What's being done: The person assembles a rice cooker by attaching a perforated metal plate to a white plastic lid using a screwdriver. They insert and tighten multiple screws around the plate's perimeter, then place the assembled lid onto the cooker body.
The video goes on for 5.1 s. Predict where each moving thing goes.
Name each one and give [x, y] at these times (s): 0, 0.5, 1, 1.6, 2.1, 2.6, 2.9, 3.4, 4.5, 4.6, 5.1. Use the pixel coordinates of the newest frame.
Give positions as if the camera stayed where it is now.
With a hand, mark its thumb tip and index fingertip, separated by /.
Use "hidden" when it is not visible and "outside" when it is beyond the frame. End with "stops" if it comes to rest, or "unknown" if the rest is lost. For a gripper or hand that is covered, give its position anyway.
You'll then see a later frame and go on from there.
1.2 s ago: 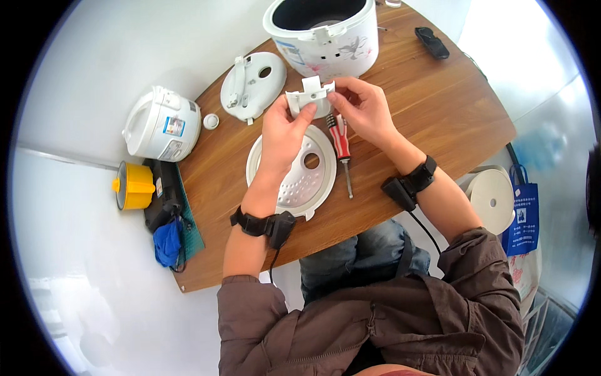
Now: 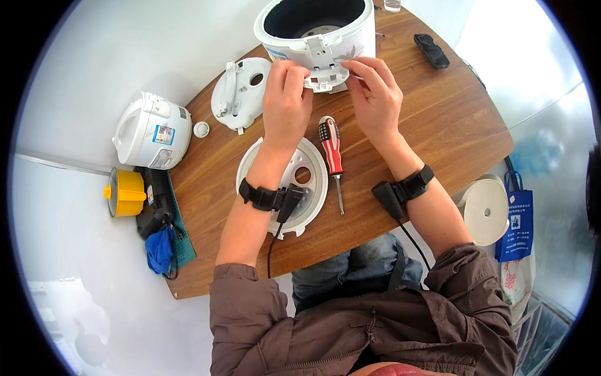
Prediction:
small white plastic hinge cover: [326, 78] [319, 66] [323, 48] [324, 47] [322, 43] [325, 48] [329, 51] [328, 51] [217, 182] [215, 181] [212, 184]
left hand: [302, 84]/[306, 74] [319, 73]/[293, 44] [315, 63]/[308, 32] [320, 63]/[312, 44] [310, 61]/[308, 30] [308, 62]/[307, 53] [312, 68]/[311, 58] [320, 64]/[315, 53] [209, 183]/[202, 175] [207, 182]/[200, 174] [285, 199]/[270, 168]
right hand: [350, 74]/[346, 64] [343, 68]/[341, 57] [342, 63]/[362, 34] [336, 53]/[334, 30] [347, 34]/[335, 15] [351, 30]/[330, 20] [350, 30]/[332, 19] [351, 31]/[330, 20] [350, 31]/[328, 16] [350, 31]/[327, 16] [353, 35]/[333, 16]

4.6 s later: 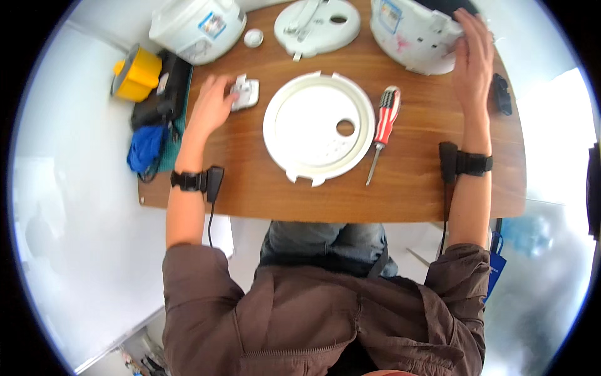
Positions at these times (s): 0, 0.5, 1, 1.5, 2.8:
long white plastic lid handle: [306, 13] [306, 13] [306, 13] [309, 12] [386, 83]
left hand: [235, 91]/[231, 79] [321, 142]/[322, 104] [288, 49]/[282, 30] [307, 33]/[286, 18] [341, 182]/[341, 125]
right hand: [464, 37]/[456, 13] [464, 42]/[459, 16] [463, 42]/[460, 17] [463, 43]/[460, 20] [378, 81]/[368, 60]

